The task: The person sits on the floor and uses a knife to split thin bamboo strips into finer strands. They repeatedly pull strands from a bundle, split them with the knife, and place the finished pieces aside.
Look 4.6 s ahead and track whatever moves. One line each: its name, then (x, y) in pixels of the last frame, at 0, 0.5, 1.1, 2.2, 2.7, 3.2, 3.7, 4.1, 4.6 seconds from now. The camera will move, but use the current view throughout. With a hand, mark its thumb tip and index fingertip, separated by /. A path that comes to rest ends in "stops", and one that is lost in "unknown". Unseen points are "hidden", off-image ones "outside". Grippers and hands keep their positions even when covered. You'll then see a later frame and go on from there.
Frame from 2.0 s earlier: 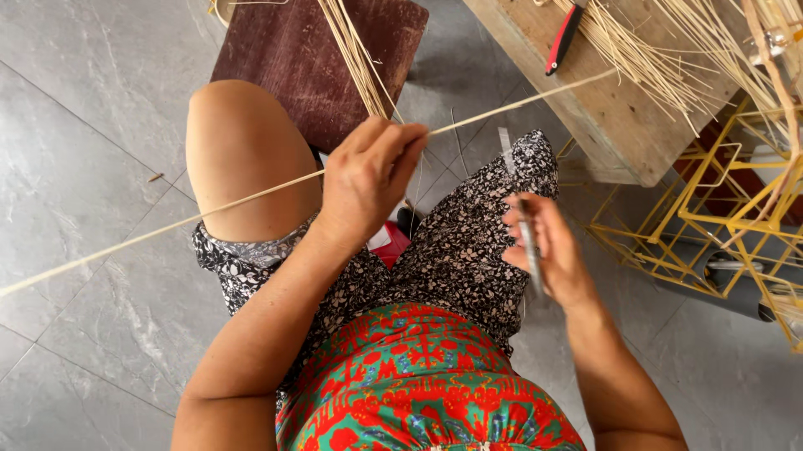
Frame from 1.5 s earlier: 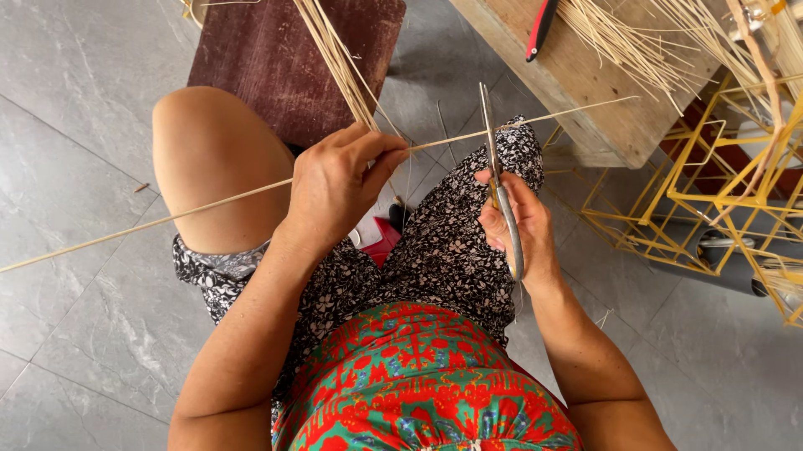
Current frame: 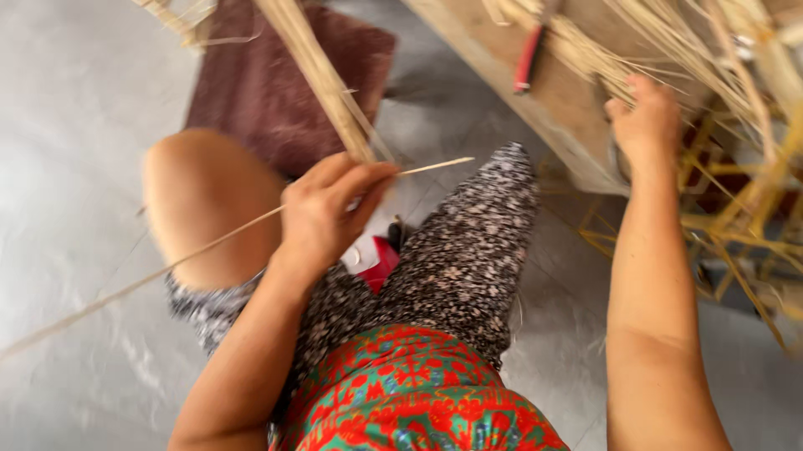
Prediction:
metal scissors with yellow handles: (611, 125) hidden hidden (594, 300) stops
knife with red and black handle: (533, 48) (526, 37) (493, 244) outside outside outside outside outside outside
thin bamboo strip: (238, 229) (132, 244) (293, 190) (235, 404) (279, 434) (278, 448) outside outside outside
left hand: (384, 184)/(388, 168) (422, 168)/(427, 152) (446, 178)/(456, 155) (397, 334)/(412, 318) (400, 345)/(417, 322) (405, 349)/(419, 318) (404, 340)/(416, 322) stops
right hand: (611, 106)/(626, 78) (532, 32)/(545, 9) (552, 152)/(545, 138) (509, 351)/(471, 276) (486, 400)/(454, 293) (479, 392)/(452, 289) (481, 388)/(456, 290) (485, 393)/(453, 301) (480, 398)/(450, 302)

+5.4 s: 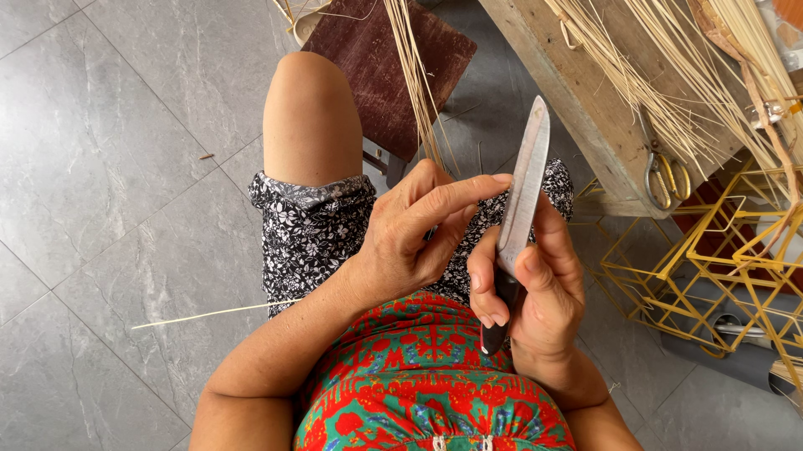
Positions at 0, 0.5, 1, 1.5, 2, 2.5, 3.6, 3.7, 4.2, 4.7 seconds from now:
knife with red and black handle: (516, 228) (518, 230) (516, 226) (513, 222) (512, 217) (514, 219) (513, 206) (514, 207) (499, 210) (497, 212)
thin bamboo strip: (334, 283) (333, 283) (332, 284) (331, 283) (332, 282) (338, 275) (343, 276) (346, 274) (350, 265) (355, 251)
left hand: (468, 208)/(497, 177) (473, 208)/(499, 174) (475, 204)/(497, 169) (462, 201)/(492, 168) (465, 195)/(488, 163) (453, 195)/(486, 164) (458, 192)/(478, 161) (459, 188)/(474, 160) (466, 181)/(474, 165) (458, 189)/(457, 178)
right hand: (539, 253)/(528, 181) (539, 254)/(524, 180) (537, 253)/(524, 177) (534, 249)/(525, 174) (535, 240)/(523, 170) (539, 238)/(519, 168) (537, 225)/(521, 162) (541, 223)/(522, 162) (524, 217)/(504, 159) (526, 219)/(504, 163)

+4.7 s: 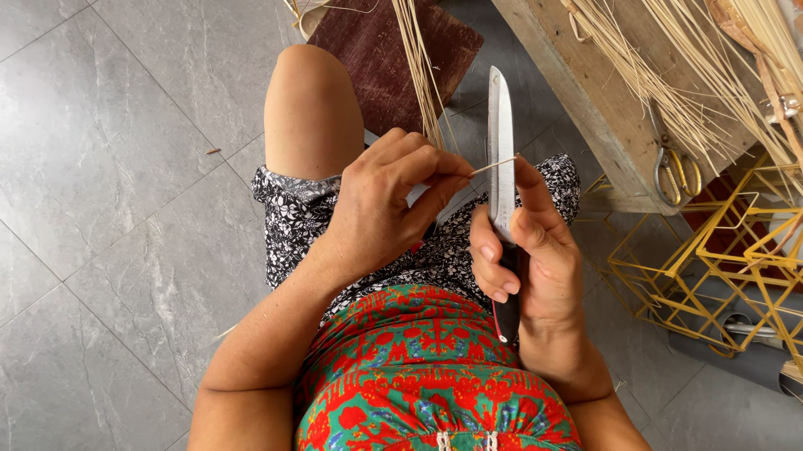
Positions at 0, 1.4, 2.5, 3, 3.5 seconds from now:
knife with red and black handle: (502, 207) (437, 227) (420, 211) (462, 204) (421, 207)
thin bamboo strip: (358, 244) (389, 187) (416, 146) (439, 139) (420, 137)
left hand: (462, 183)/(461, 171) (599, 31)/(572, 12) unknown
right hand: (531, 214)/(509, 157) (442, 202)/(416, 172) (429, 195)/(397, 172) (470, 176)/(440, 144) (427, 190)/(400, 171)

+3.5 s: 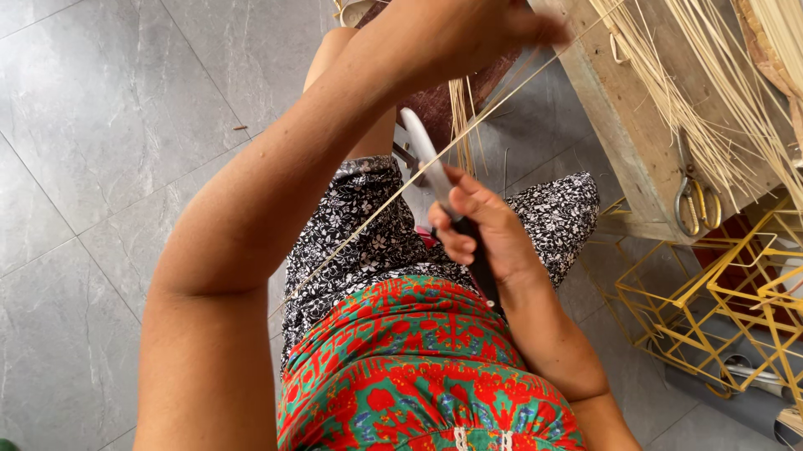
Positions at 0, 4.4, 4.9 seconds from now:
knife with red and black handle: (448, 207) (485, 15) (471, 27)
thin bamboo strip: (458, 138) outside hidden
left hand: (520, 63)/(504, 47) outside unknown
right hand: (457, 191)/(431, 170) (454, 3)/(453, 14) (444, 7)/(446, 17)

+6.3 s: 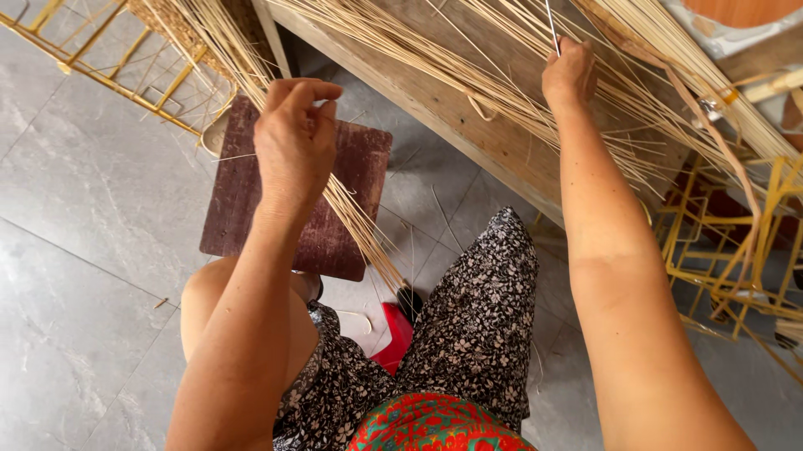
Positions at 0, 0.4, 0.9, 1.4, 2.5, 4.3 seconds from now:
knife with red and black handle: (556, 44) (554, 28) (583, 17) (428, 154) (511, 386) (475, 449)
thin bamboo strip: hidden hidden outside (359, 134) outside outside
left hand: (326, 102)/(334, 96) (340, 89)/(343, 82) (359, 99)/(356, 79) (263, 93)/(299, 98) outside (131, 279)/(119, 272)
right hand: (551, 49)/(557, 36) (548, 37)/(551, 39) (569, 3)/(564, 3) (426, 163)/(435, 145) (491, 391)/(490, 384) outside

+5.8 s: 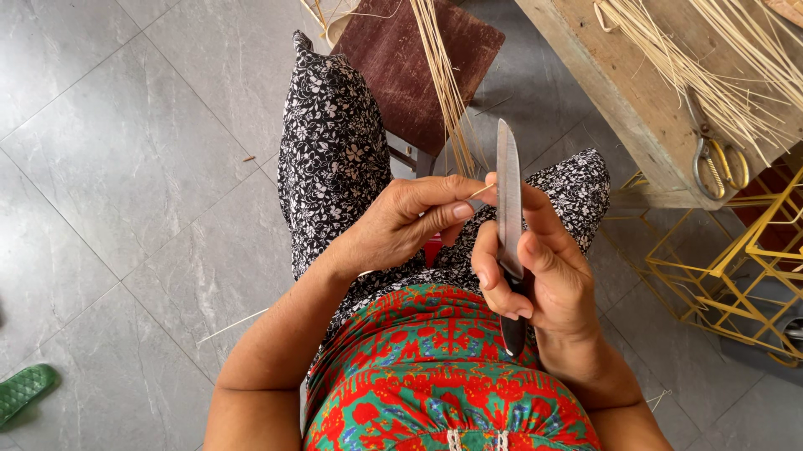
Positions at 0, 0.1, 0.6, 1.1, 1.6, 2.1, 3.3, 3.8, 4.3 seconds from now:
knife with red and black handle: (509, 238) (509, 238) (509, 239) (507, 235) (505, 233) (491, 230) (475, 220) (432, 241) (411, 211)
thin bamboo strip: (358, 276) (359, 276) (354, 269) (350, 268) (346, 272) (346, 264) (405, 206) (385, 203) (405, 139)
left hand: (469, 208)/(496, 197) (469, 209)/(497, 200) (472, 206)/(498, 193) (476, 203)/(487, 177) (476, 200)/(490, 172) (474, 196)/(486, 177) (442, 175)/(433, 123) (549, 86)/(504, 82) (458, 77)/(423, 47)
right hand: (537, 235)/(492, 180) (535, 237)/(493, 181) (535, 237)/(495, 183) (535, 237)/(506, 180) (533, 232)/(508, 180) (517, 220)/(491, 171) (495, 196)/(462, 168) (437, 202)/(403, 180) (411, 177)/(379, 172)

